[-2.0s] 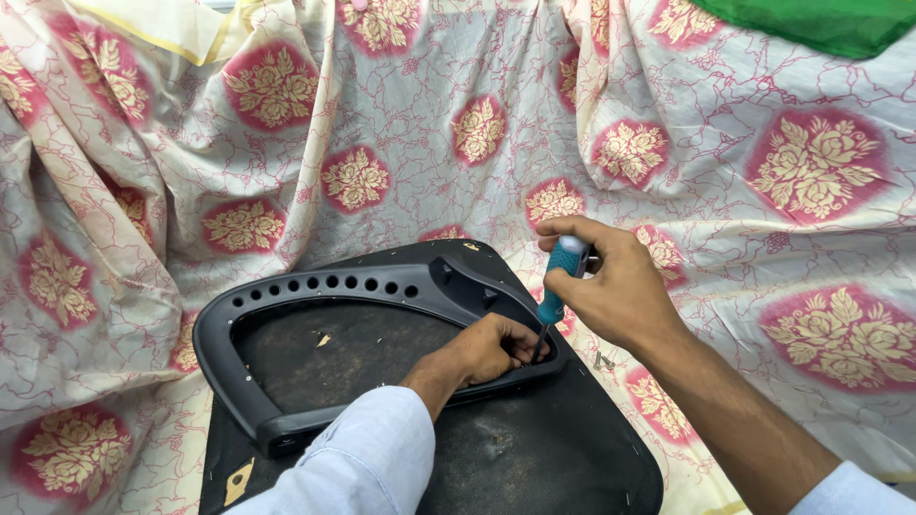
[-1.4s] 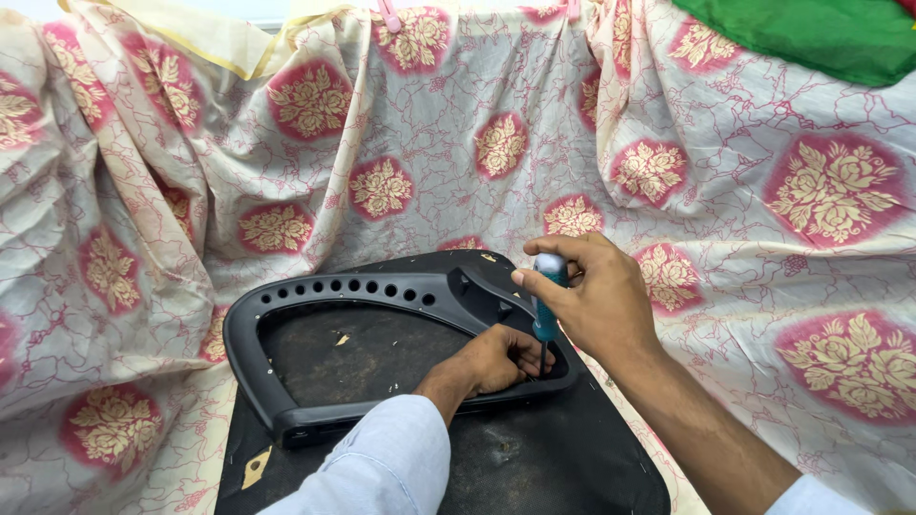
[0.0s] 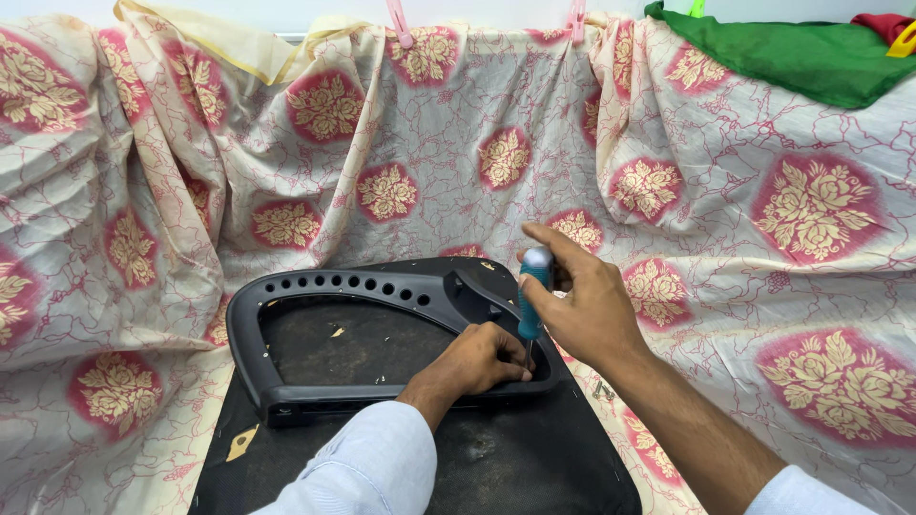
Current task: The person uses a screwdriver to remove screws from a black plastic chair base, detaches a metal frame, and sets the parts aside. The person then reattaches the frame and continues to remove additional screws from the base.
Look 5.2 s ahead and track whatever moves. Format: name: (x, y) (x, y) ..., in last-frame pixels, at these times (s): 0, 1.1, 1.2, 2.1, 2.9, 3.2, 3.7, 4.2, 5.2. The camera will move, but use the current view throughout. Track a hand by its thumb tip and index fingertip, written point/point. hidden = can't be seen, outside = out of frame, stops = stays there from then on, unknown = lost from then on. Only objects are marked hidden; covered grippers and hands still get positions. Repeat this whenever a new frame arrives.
right hand: (521, 278)/(524, 225) (519, 272)/(524, 245) (526, 265)/(523, 229) (508, 266)/(506, 223) (517, 266)/(514, 223) (522, 270)/(523, 241) (536, 250)/(533, 209) (525, 261)/(518, 233) (520, 269)/(524, 250)

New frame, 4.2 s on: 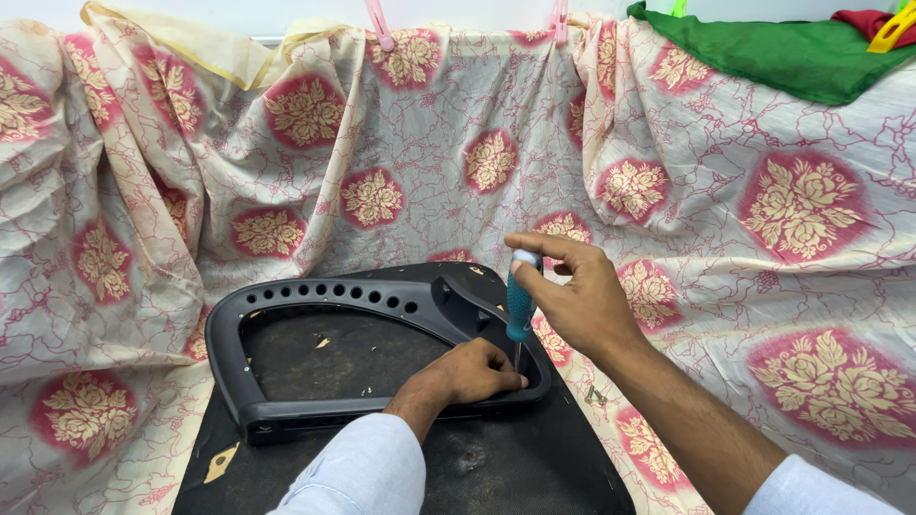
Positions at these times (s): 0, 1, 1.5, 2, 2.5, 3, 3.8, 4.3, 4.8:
teal-handled screwdriver: (520, 308) (522, 315) (534, 311) (551, 316) (543, 316) (551, 330) (543, 326) (585, 335) (608, 340)
black plastic chair armrest frame: (425, 315) (426, 317) (426, 316) (424, 317) (425, 290) (438, 324) stops
left hand: (524, 387)/(506, 387) (527, 387)/(508, 385) (484, 361)/(487, 364) (457, 353)/(462, 354) (482, 377)/(479, 354) (499, 383)/(512, 388) (495, 386)/(498, 386) (517, 407)/(514, 404) (526, 418)/(518, 415)
right hand: (513, 268)/(506, 240) (509, 276)/(513, 256) (530, 275)/(537, 227) (562, 277)/(560, 238) (542, 297)/(550, 231) (534, 322)/(547, 250) (536, 309)/(539, 244) (595, 307)/(619, 261) (624, 318)/(657, 279)

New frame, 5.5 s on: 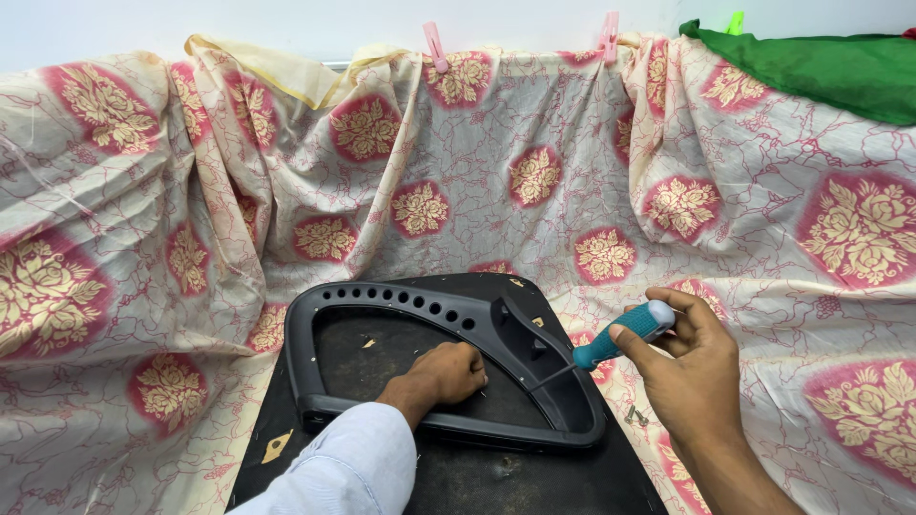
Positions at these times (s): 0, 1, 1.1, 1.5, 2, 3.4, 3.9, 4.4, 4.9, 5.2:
teal-handled screwdriver: (601, 346) (577, 322) (579, 321) (570, 319) (567, 324) (545, 315) stops
left hand: (482, 381)/(474, 382) (498, 367)/(499, 367) (499, 368)/(499, 368) (500, 368)/(499, 366) (501, 372)/(499, 365) (501, 370)/(494, 364) (502, 369)/(497, 362) (505, 360)/(499, 368) stops
right hand: (615, 333)/(647, 296) (581, 311)/(608, 274) (584, 312)/(608, 269) (574, 320)/(581, 265) (562, 306)/(567, 287) (547, 300)/(535, 260) (545, 303)/(535, 267) (544, 306)/(531, 267) (545, 300)/(536, 254) (540, 289)/(544, 251)

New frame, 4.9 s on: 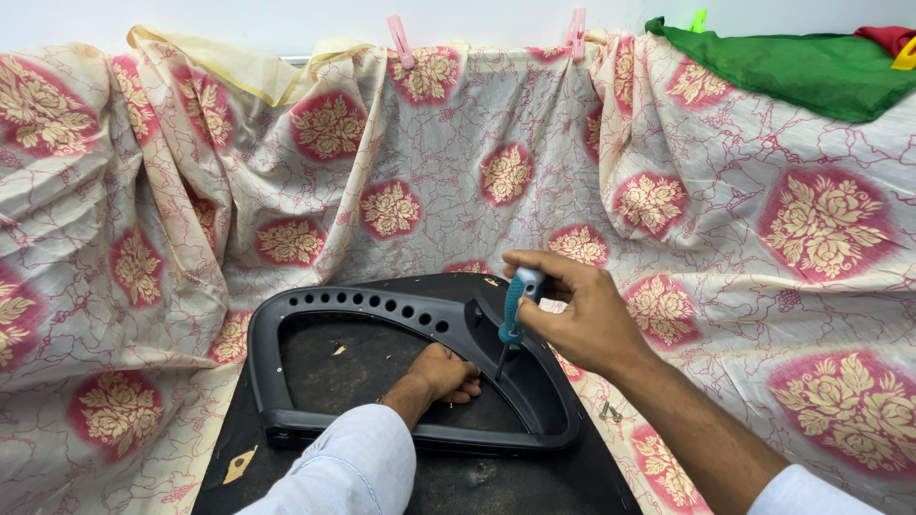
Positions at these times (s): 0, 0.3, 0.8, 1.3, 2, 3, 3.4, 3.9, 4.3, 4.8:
teal-handled screwdriver: (514, 318) (518, 315) (540, 318) (520, 319) (504, 317) (511, 315) (515, 311) (495, 317) (497, 314) (519, 309)
left hand: (478, 366)/(474, 373) (478, 364)/(477, 371) (472, 360)/(476, 364) (475, 342)/(485, 364) (494, 357)/(491, 358) (482, 356)/(490, 357) stops
right hand: (516, 303)/(506, 255) (511, 291)/(515, 252) (541, 291)/(532, 256) (501, 309)/(523, 254) (477, 296)/(497, 280) (496, 296)/(499, 257) (500, 290)/(505, 252) (468, 292)/(474, 254) (488, 294)/(483, 248) (522, 282)/(520, 244)

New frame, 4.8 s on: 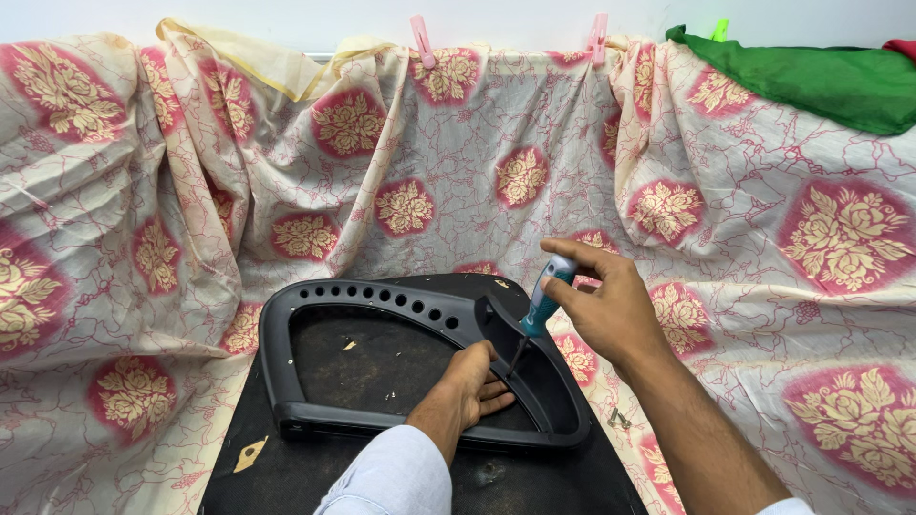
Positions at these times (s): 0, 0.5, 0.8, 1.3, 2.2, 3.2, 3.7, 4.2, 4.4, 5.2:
right hand: (544, 284)/(542, 245) (539, 279)/(554, 248) (548, 273)/(550, 242) (535, 278)/(546, 248) (555, 280)/(554, 251) (551, 286)/(563, 251) (552, 280)/(560, 246) (553, 281)/(554, 241) (545, 286)/(550, 248) (550, 280)/(547, 251)

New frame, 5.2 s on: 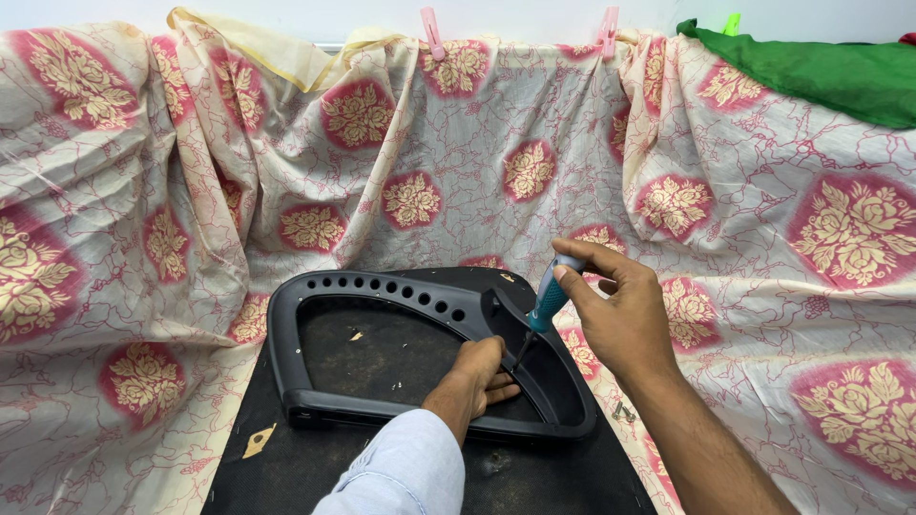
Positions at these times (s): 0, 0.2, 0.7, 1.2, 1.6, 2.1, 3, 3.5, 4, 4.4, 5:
right hand: (556, 272)/(554, 244) (561, 272)/(567, 238) (561, 272)/(567, 244) (550, 277)/(559, 241) (552, 276)/(561, 242) (559, 270)/(563, 246) (546, 278)/(561, 244) (548, 277)/(551, 239) (553, 281)/(549, 247) (542, 282)/(541, 237) (544, 289)/(559, 247)

